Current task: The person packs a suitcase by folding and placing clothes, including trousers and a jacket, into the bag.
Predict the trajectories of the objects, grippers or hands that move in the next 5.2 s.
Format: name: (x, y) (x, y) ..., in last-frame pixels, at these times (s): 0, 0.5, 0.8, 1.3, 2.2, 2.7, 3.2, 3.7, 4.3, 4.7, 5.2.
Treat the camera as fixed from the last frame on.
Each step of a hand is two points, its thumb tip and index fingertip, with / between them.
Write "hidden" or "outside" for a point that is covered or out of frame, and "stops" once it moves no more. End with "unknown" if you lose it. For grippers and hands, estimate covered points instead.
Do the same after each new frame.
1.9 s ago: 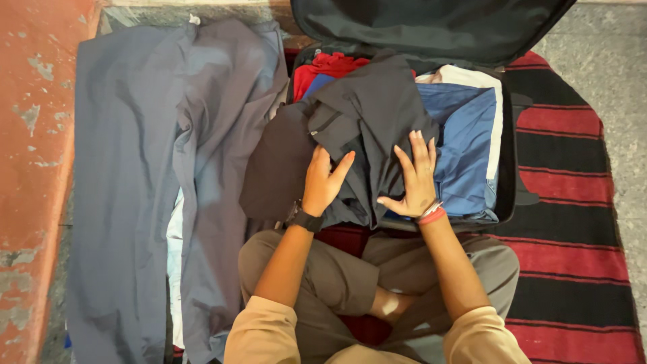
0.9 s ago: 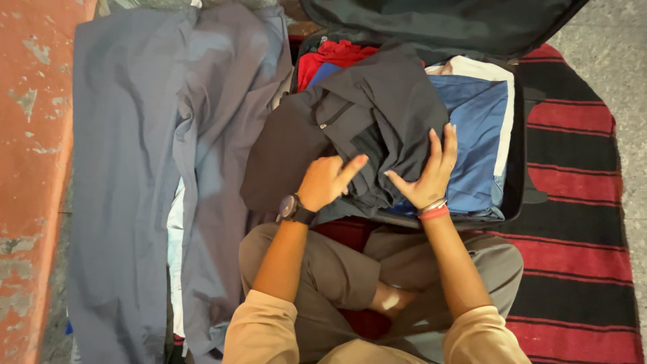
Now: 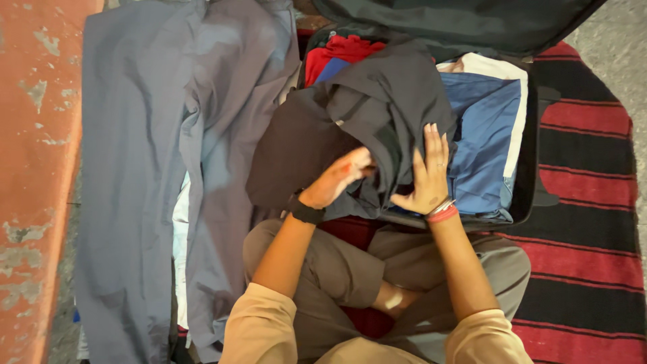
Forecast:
black Porsche zip jacket: (361, 125) (365, 135) (409, 118) (415, 120) (421, 116) (409, 119) (420, 133) (425, 130) (414, 130) (412, 130) (409, 135)
left hand: (356, 168)/(378, 147) (370, 219)/(399, 183) (351, 179)/(370, 154) (343, 148)/(326, 121) (275, 134)/(259, 148) (270, 139)/(259, 159) (257, 118)/(230, 108) (280, 110)/(258, 81) (256, 116)/(253, 112) (229, 110)/(236, 99) (272, 120)/(247, 95)
right hand: (385, 189)/(416, 140) (453, 155)/(467, 134) (544, 129)/(558, 119) (474, 149)/(492, 140) (480, 143)/(489, 136) (477, 121)/(492, 126) (497, 161)/(510, 162) (477, 177)/(492, 182) (474, 177)/(487, 185) stops

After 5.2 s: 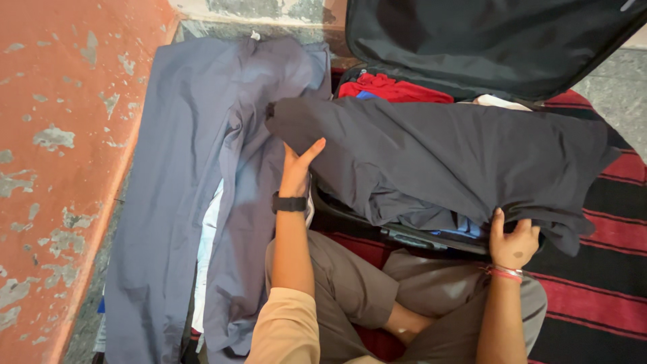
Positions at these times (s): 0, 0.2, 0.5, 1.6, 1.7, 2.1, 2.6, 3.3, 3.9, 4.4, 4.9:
black Porsche zip jacket: (441, 166) (441, 166) (441, 166) (442, 174) (442, 176) (441, 175) (443, 174) (443, 172) (434, 164) (431, 163) (393, 224)
left hand: (320, 142)/(299, 120) (320, 140)/(297, 126) (316, 140)/(300, 124) (316, 140)/(300, 142) (317, 140)/(299, 143) (319, 141)/(299, 144) (320, 138)/(300, 143) (310, 142)/(288, 139) (298, 141)/(283, 126) (309, 146)/(302, 135) (280, 149)/(308, 136)
right hand: (499, 212)/(513, 222) (498, 211)/(513, 223) (501, 211)/(513, 218) (386, 291)/(383, 281) (384, 289)/(379, 283) (365, 285)/(355, 284) (354, 273)/(348, 285) (356, 273)/(358, 273) (408, 217)/(433, 191) (455, 206)/(455, 178) (384, 310)/(387, 288)

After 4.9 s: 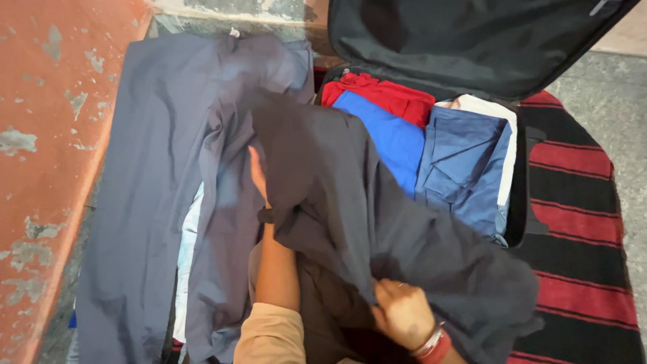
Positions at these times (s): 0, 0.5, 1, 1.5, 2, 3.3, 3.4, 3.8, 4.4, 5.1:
black Porsche zip jacket: (379, 222) (373, 237) (375, 221) (393, 183) (396, 176) (389, 187) stops
left hand: (264, 151)/(292, 136) (330, 175)/(328, 152) (342, 191)/(336, 164) (268, 72)/(258, 49) (329, 143)/(296, 118) (270, 153)/(265, 156) (241, 154)/(222, 155) (335, 171)/(312, 146) (322, 176)/(294, 155) (299, 224)/(283, 232)
right hand: (372, 307)/(375, 285) (349, 268)/(379, 210) (388, 207)/(406, 186) (533, 156)/(573, 136) (464, 193)/(495, 174) (467, 198)/(489, 185) (467, 198)/(488, 184) (467, 197)/(491, 184) (485, 239)/(481, 218) (449, 272)/(475, 278)

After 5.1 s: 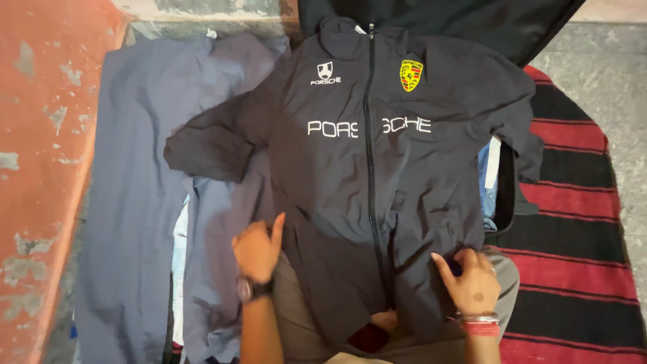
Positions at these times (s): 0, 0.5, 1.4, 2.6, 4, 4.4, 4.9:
black Porsche zip jacket: (371, 172) (368, 167) (378, 155) (373, 167) stops
left hand: (283, 218)/(269, 227) (285, 236)/(279, 228) (275, 142)/(271, 139) (348, 134)/(347, 121) (355, 132)/(354, 129) (342, 119)/(341, 116) (323, 110)/(327, 108)
right hand: (435, 255)/(461, 259) (465, 249)/(477, 256) (522, 162)/(524, 164) (370, 111)/(371, 108) (359, 144)/(360, 154) (360, 141)/(362, 149) (363, 159)/(368, 174)

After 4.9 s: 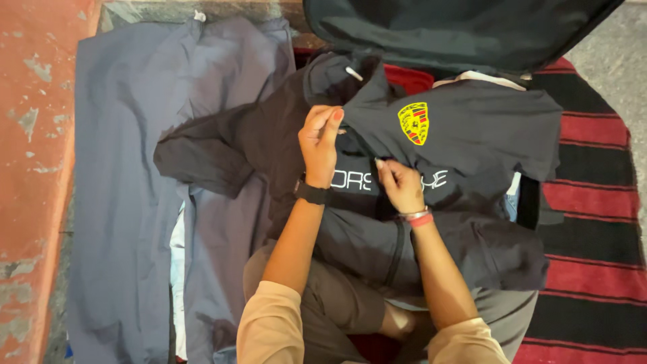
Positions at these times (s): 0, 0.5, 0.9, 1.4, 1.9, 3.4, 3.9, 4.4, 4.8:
black Porsche zip jacket: (389, 177) (394, 175) (394, 179) (387, 180) (390, 181) (389, 169) (389, 168) (386, 163) (385, 163)
left hand: (340, 114)/(343, 110) (386, 147)/(366, 152) (390, 147)/(370, 155) (379, 133)/(360, 144) (391, 163)/(364, 173) (382, 144)/(357, 143) (397, 178)/(384, 183) (389, 153)/(376, 163) (381, 144)/(368, 156)
right hand: (379, 164)/(383, 179) (389, 167)/(382, 173) (386, 166)/(382, 179) (384, 183)/(381, 196) (391, 190)/(387, 201) (398, 208)/(398, 226) (398, 200)/(396, 217) (397, 187)/(394, 204) (387, 184)/(386, 194)

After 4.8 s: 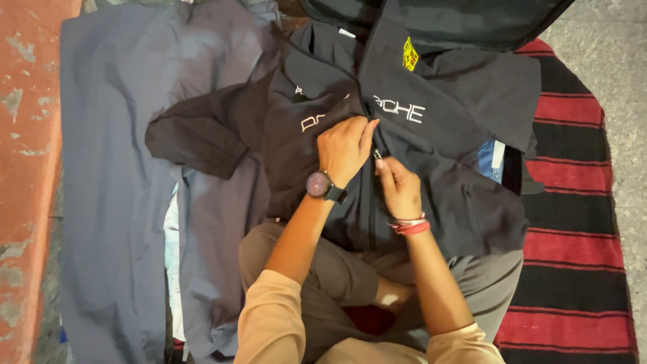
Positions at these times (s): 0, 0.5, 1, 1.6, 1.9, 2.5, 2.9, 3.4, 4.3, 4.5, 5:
left hand: (375, 121)/(363, 133) (382, 137)/(383, 94) (350, 117)/(349, 81) (375, 116)/(366, 103) (370, 110)/(358, 114) (366, 108)/(355, 111) (370, 106)/(357, 110) (400, 145)/(379, 150) (381, 127)/(364, 138) (377, 122)/(360, 135) (358, 111)/(344, 106)
right hand: (380, 163)/(380, 174) (402, 100)/(391, 109) (384, 86)/(377, 99) (373, 129)/(372, 134) (371, 129)/(373, 141) (376, 154)/(379, 168) (385, 167)/(383, 181) (397, 165)/(385, 172) (383, 166)/(380, 181) (383, 168)/(381, 185) (373, 175)/(373, 189)

